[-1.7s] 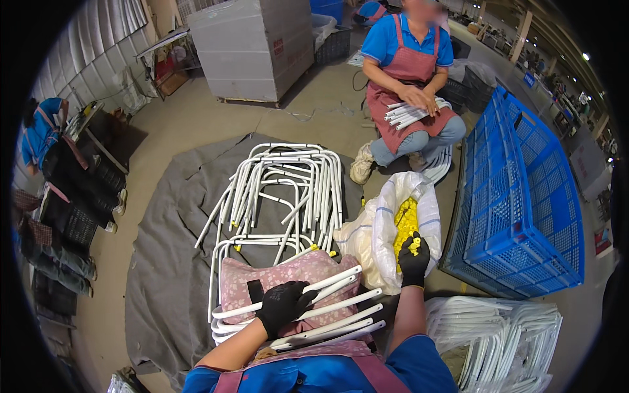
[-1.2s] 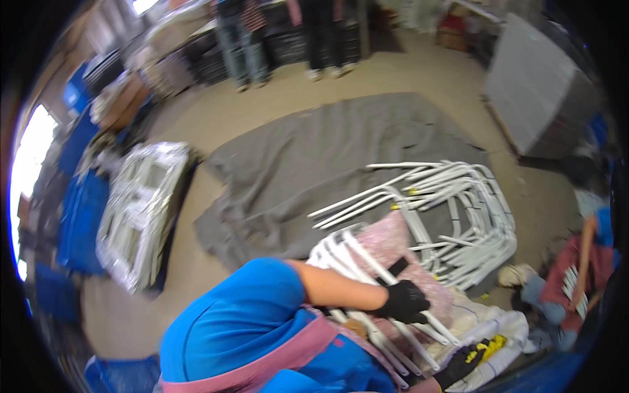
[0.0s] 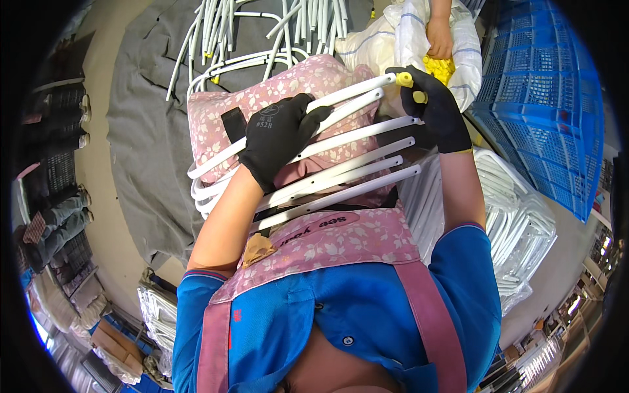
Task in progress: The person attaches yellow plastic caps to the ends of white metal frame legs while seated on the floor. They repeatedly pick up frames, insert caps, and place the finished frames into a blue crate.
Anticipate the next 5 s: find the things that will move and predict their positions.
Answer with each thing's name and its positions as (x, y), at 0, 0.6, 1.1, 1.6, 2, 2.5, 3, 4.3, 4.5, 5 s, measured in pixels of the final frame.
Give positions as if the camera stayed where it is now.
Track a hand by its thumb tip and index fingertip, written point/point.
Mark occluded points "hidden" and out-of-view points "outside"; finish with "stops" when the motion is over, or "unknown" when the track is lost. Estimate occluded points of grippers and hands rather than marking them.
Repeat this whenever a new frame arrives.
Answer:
bundle of white metal tube frames: (305, 157) (303, 155) (312, 151) (311, 153) (312, 149) (303, 150) (300, 141) (294, 151) (292, 155) (306, 146)
yellow plastic cap: (404, 80) (393, 84) (389, 85) (379, 91) (385, 85) (384, 87) (382, 68) (389, 74) (389, 76) (376, 79)
yellow plastic cap: (420, 96) (402, 96) (374, 61) (368, 64) (401, 74) (411, 82) (422, 91) (397, 103) (393, 105) (370, 109)
left hand: (325, 115)/(312, 113) (319, 120)/(312, 108) (318, 121)/(308, 110) (316, 120)/(306, 117) (322, 120)/(319, 101) (313, 143)/(326, 116) (314, 130)/(321, 115) (321, 142)/(320, 120) (322, 139)/(320, 119) (316, 143)/(314, 128)
right hand: (411, 78)/(391, 75) (390, 88)/(381, 84) (364, 41)/(348, 53) (361, 43)/(347, 52) (408, 60)/(394, 49) (405, 89)/(410, 67) (411, 97)/(410, 70) (390, 100)/(384, 95) (399, 95)/(384, 96) (367, 105)/(354, 103)

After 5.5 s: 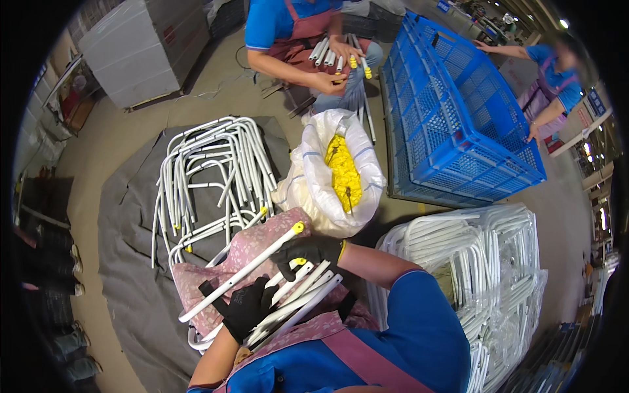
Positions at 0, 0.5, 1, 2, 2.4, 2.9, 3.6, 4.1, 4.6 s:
bundle of white metal tube frames: (265, 293) (265, 292) (263, 294) (261, 296) (260, 300) (260, 308) (262, 305) (264, 305) (265, 300)
yellow plastic cap: (298, 262) (297, 256) (297, 253) (296, 253) (298, 251) (295, 246) stops
yellow plastic cap: hidden hidden hidden hidden (349, 198) (325, 246) (317, 246) (326, 258) (310, 262)
left hand: (273, 295)/(269, 282) (276, 290)/(272, 280) (275, 286)/(269, 275) (285, 295)/(276, 282) (286, 297)/(281, 283) (287, 295)/(281, 280) (285, 296)/(280, 281) (285, 296)/(280, 281) (283, 300)/(285, 293)
right hand: (275, 260)/(284, 279) (277, 247)/(276, 260) (330, 187)/(327, 187) (334, 192)/(340, 189) (339, 201)/(342, 194) (324, 252)/(315, 241) (320, 257)/(311, 244) (326, 251)/(312, 245) (305, 265)/(288, 252)

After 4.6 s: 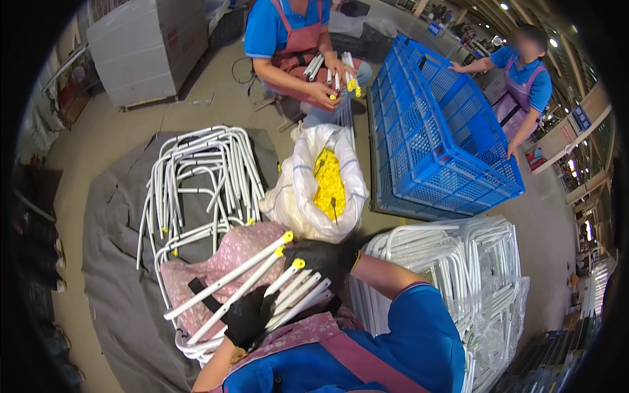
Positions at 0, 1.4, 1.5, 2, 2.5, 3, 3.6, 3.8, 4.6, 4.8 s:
yellow plastic cap: (298, 264) (294, 271) (294, 272) (294, 272) (293, 266) (293, 264) (288, 257) (286, 256) (282, 259) (281, 259)
yellow plastic cap: hidden hidden hidden hidden (335, 203) (330, 239) (328, 256) (327, 258) (311, 283) (305, 291)
left hand: (272, 299)/(272, 293) (270, 300)/(268, 291) (270, 300)/(269, 292) (272, 300)/(267, 287) (274, 298)/(271, 285) (280, 317)/(278, 300) (268, 310)/(265, 293) (269, 303)/(264, 288) (251, 318)/(246, 304) (253, 317)/(248, 303)
right hand: (293, 267)/(277, 254) (324, 226)/(318, 228) (329, 210)/(327, 211) (323, 214)/(324, 212) (334, 210)/(333, 200) (334, 246)/(328, 235) (333, 262)/(324, 251) (335, 265)/(322, 249) (290, 294)/(289, 304) (277, 294)/(295, 303)

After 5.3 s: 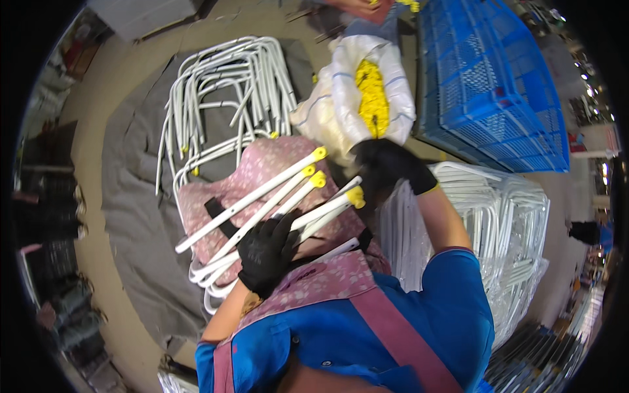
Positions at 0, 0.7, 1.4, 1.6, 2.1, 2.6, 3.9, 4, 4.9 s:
yellow plastic cap: (355, 196) (353, 189) (351, 182) (354, 185) (352, 177) (352, 178) (347, 176) (348, 176) (337, 174)
yellow plastic cap: hidden hidden (373, 118) (377, 125) (370, 182) (366, 174) (366, 194) (365, 194) (350, 209)
left hand: (295, 237)/(294, 215) (300, 243)/(305, 233) (295, 243)/(298, 217) (295, 239)/(297, 214) (304, 238)/(297, 221) (304, 238)/(299, 223) (306, 246)/(300, 231) (306, 247)/(301, 233) (298, 244)/(298, 231)
right hand: (366, 167)/(354, 164) (354, 128)/(353, 128) (376, 121)/(372, 115) (383, 128)/(380, 121) (375, 172)/(363, 171) (373, 165)/(365, 160) (361, 191)/(354, 194) (360, 191)/(353, 195) (319, 205)/(328, 213)

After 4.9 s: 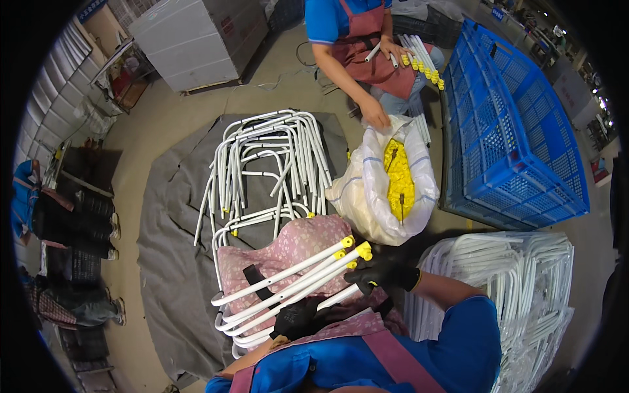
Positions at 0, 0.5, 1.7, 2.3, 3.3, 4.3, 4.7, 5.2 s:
bundle of white metal tube frames: (290, 293) (298, 297) (294, 294) (295, 297) (302, 292) (285, 300) (299, 290) (304, 289)
yellow plastic cap: (348, 242) (348, 239) (347, 244) (346, 235) (326, 242) hidden hidden (351, 227)
yellow plastic cap: (365, 251) (368, 252) (369, 250) (367, 236) (345, 246) (317, 306) (338, 274) (365, 239)
yellow plastic cap: (372, 284) (384, 268) (382, 263) (381, 251) (367, 260) (353, 294) (367, 260) (383, 245)
left hand: (324, 311)/(325, 299) (330, 308)/(327, 294) (337, 309)/(333, 289) (328, 312)/(330, 292) (320, 328)/(332, 302) (303, 323)/(306, 302) (327, 315)/(333, 295) (337, 309)/(342, 289)
right hand: (345, 279)/(353, 286) (406, 202)/(399, 204) (392, 207)/(395, 206) (415, 217)/(409, 212) (371, 271)/(376, 266) (411, 261)/(417, 257) (370, 272)/(374, 265) (391, 258)/(390, 247)

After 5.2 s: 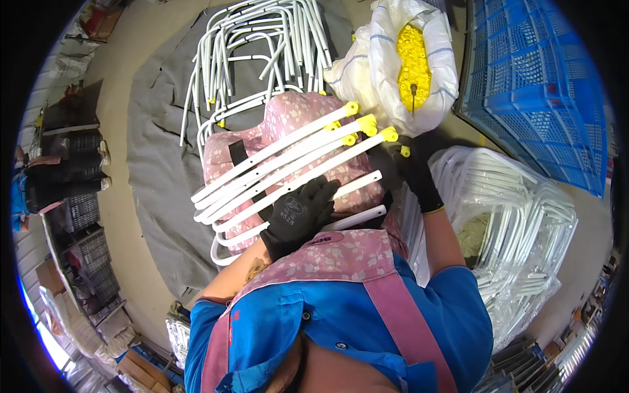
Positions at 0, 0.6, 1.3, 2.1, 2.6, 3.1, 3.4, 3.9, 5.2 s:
yellow plastic cap: (351, 108) (359, 106) (358, 109) (353, 114) (354, 117) (352, 123) (350, 123) (351, 112) (348, 109)
yellow plastic cap: (332, 125) (338, 126) (337, 128) (334, 134) (334, 138) (335, 142) (334, 141) (334, 132) (333, 130)
yellow plastic cap: (349, 140) (357, 140) (356, 143) (352, 149) (353, 154) (353, 159) (353, 158) (352, 148) (351, 146)
yellow plastic cap: (368, 125) (380, 124) (381, 126) (377, 132) (379, 137) (377, 142) (377, 139) (378, 130) (377, 127)
yellow plastic cap: (389, 135) (395, 134) (395, 138) (392, 144) (393, 148) (391, 150) (391, 148) (395, 153) (394, 158)
yellow plastic cap: (405, 150) (394, 179) (387, 178) (363, 209) (370, 200) (370, 197) (372, 195) (371, 190) (369, 183)
yellow plastic cap: hidden hidden hidden hidden hidden hidden hidden (438, 118) (376, 235)
left hand: (329, 207)/(336, 184) (334, 204)/(335, 183) (334, 205)/(339, 186) (325, 224)/(331, 195) (326, 217)/(335, 196) (331, 202)/(337, 189) (327, 211)/(335, 192) (317, 238)/(323, 223) (325, 246)/(324, 229)
right hand: (396, 153)/(396, 141) (391, 188)/(381, 167) (391, 182)/(374, 168) (332, 206)/(345, 217) (410, 142)/(401, 141) (402, 84)/(403, 83) (409, 83)/(406, 80) (445, 111)/(429, 102) (346, 231)/(337, 242)

